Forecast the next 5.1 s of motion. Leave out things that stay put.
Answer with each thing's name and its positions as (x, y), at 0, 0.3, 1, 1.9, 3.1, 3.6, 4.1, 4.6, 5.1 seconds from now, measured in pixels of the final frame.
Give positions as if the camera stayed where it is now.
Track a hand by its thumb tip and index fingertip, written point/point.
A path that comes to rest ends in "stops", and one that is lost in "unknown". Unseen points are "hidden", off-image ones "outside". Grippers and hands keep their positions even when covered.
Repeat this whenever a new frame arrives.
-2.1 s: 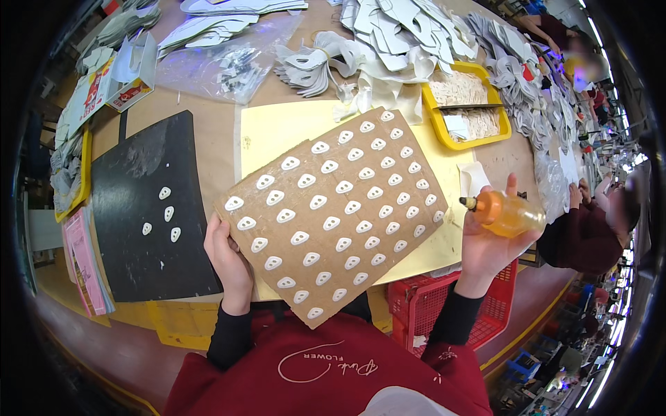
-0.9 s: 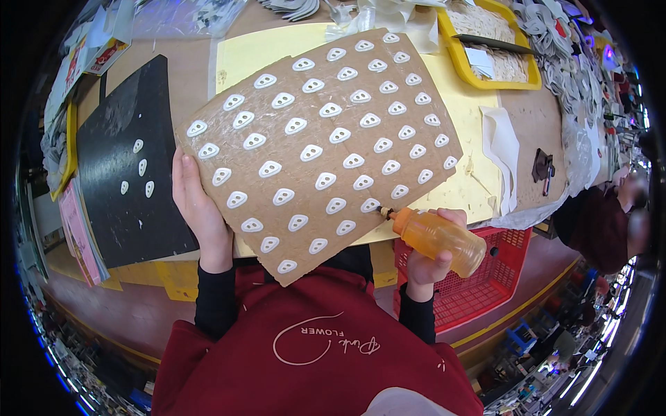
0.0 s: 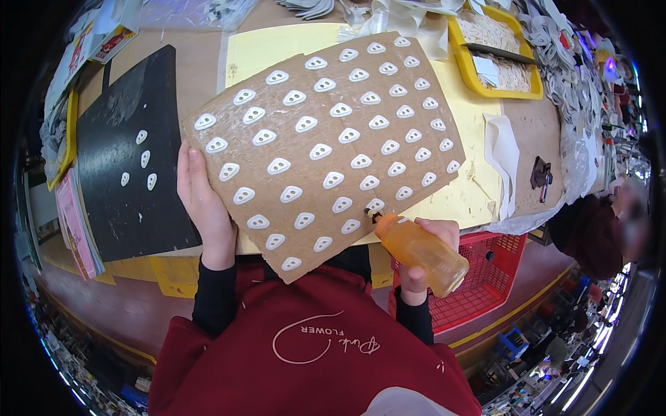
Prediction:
orange glue squeeze bottle: (420, 252) (430, 242) (427, 230) (438, 216) (454, 236) (429, 238) (417, 242) (413, 244) (421, 224)
right hand: (402, 280)/(423, 220) (405, 261)/(428, 208) (388, 245)/(417, 194) (414, 230)/(431, 186) (479, 269)/(460, 199) (415, 269)/(436, 205) (391, 268)/(420, 208) (381, 269)/(415, 211) (387, 239)/(416, 186)

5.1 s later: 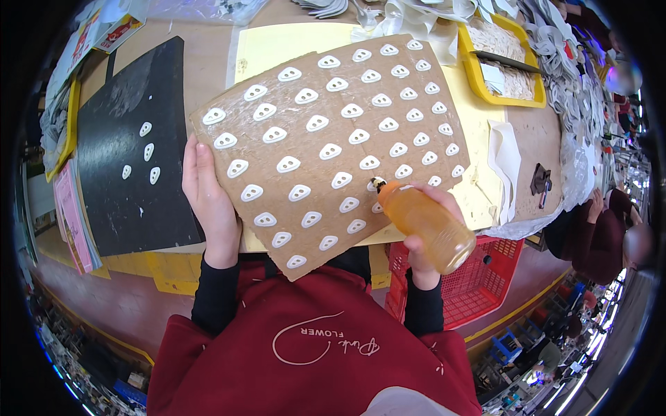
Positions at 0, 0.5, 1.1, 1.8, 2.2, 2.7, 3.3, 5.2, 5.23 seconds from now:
orange glue squeeze bottle: (427, 226) (432, 200) (440, 183) (448, 193) (453, 197) (446, 178) (490, 186) (459, 180) (458, 187)
right hand: (393, 240)/(422, 188) (391, 213)/(422, 169) (400, 192)/(423, 158) (417, 202)/(441, 166) (441, 204)/(452, 169) (450, 171)/(444, 153) (524, 184)/(489, 161) (478, 183)/(460, 153) (474, 195)/(460, 159)

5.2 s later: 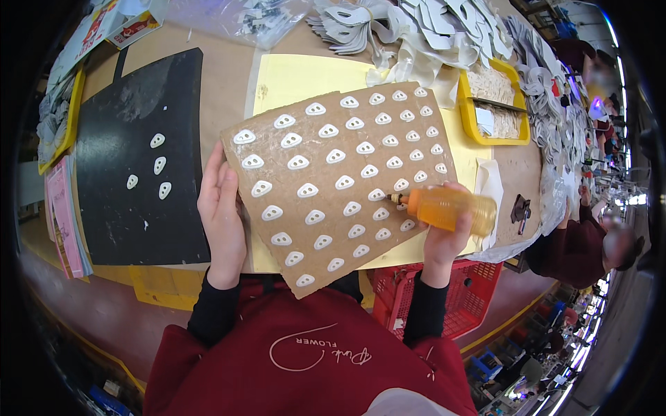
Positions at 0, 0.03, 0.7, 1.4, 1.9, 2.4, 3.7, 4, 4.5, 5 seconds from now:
orange glue squeeze bottle: (450, 209) (449, 215) (430, 235) (417, 233) (423, 214) (424, 198) (437, 204) (459, 203) (439, 200) (433, 200)
right hand: (467, 213)/(451, 185) (463, 223)/(451, 190) (418, 262)/(431, 207) (396, 256)/(416, 201) (397, 228)/(419, 183) (394, 207)/(416, 172) (413, 212)/(433, 180) (488, 205)/(453, 178) (442, 211)/(441, 169) (424, 210)/(433, 170)

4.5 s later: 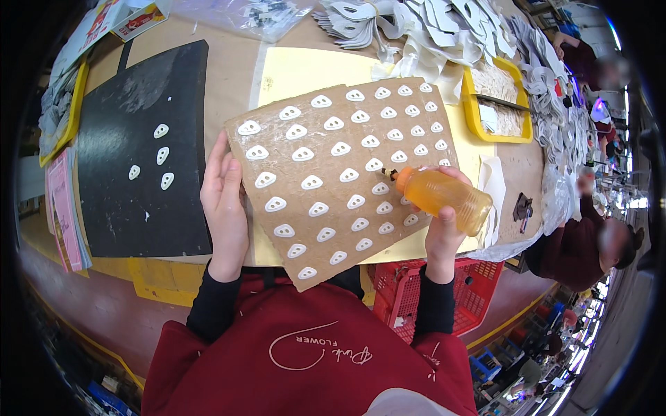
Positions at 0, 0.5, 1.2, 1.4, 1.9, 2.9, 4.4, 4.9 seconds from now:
orange glue squeeze bottle: (443, 198) (437, 198) (422, 198) (423, 190) (428, 177) (436, 168) (508, 189) (465, 180)
left hand: (234, 161)/(228, 136) (235, 160)/(227, 137) (234, 160)/(227, 137) (234, 159)/(226, 134) (234, 161)/(227, 136) (234, 162)/(227, 135) (236, 162)/(243, 139) (227, 160)/(241, 146)
right hand: (446, 209)/(445, 167) (428, 208)/(437, 169) (400, 210)/(420, 166) (395, 201)/(420, 159) (405, 181)/(426, 149) (414, 171)/(434, 144) (534, 198)/(506, 167) (463, 185)/(473, 151)

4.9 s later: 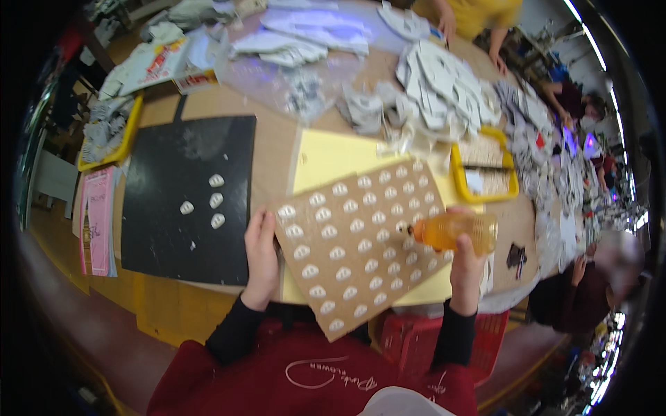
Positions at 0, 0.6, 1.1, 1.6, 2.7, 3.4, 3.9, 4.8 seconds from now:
orange glue squeeze bottle: (454, 232) (432, 239) (427, 241) (418, 240) (419, 211) (426, 211) (431, 219) (420, 241)
right hand: (452, 235)/(460, 209) (428, 243)/(434, 219) (417, 249)/(430, 218) (399, 250)/(416, 217) (397, 218)/(411, 196) (411, 214)/(421, 194) (413, 221)/(426, 202) (394, 250)/(413, 218)

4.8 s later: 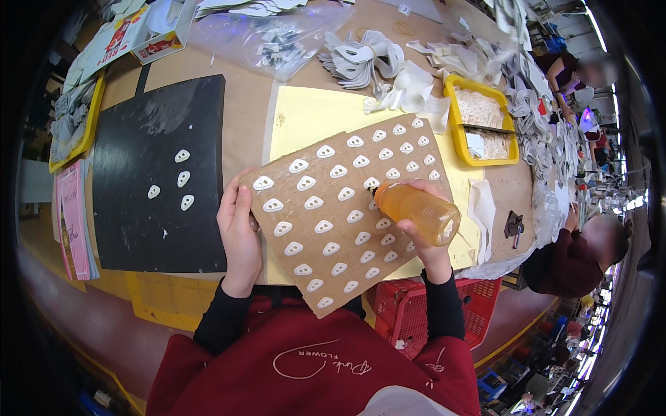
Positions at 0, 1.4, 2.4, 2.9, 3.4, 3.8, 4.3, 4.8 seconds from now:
orange glue squeeze bottle: (417, 211) (494, 201) (423, 154) (418, 155) (482, 151) (451, 190) (419, 204) (409, 206)
right hand: (389, 222)/(409, 184) (527, 204)/(491, 170) (416, 150)/(414, 140) (403, 155)/(406, 142) (514, 145)/(462, 123) (451, 215)/(452, 157) (394, 228)/(412, 175) (382, 222)/(399, 177)

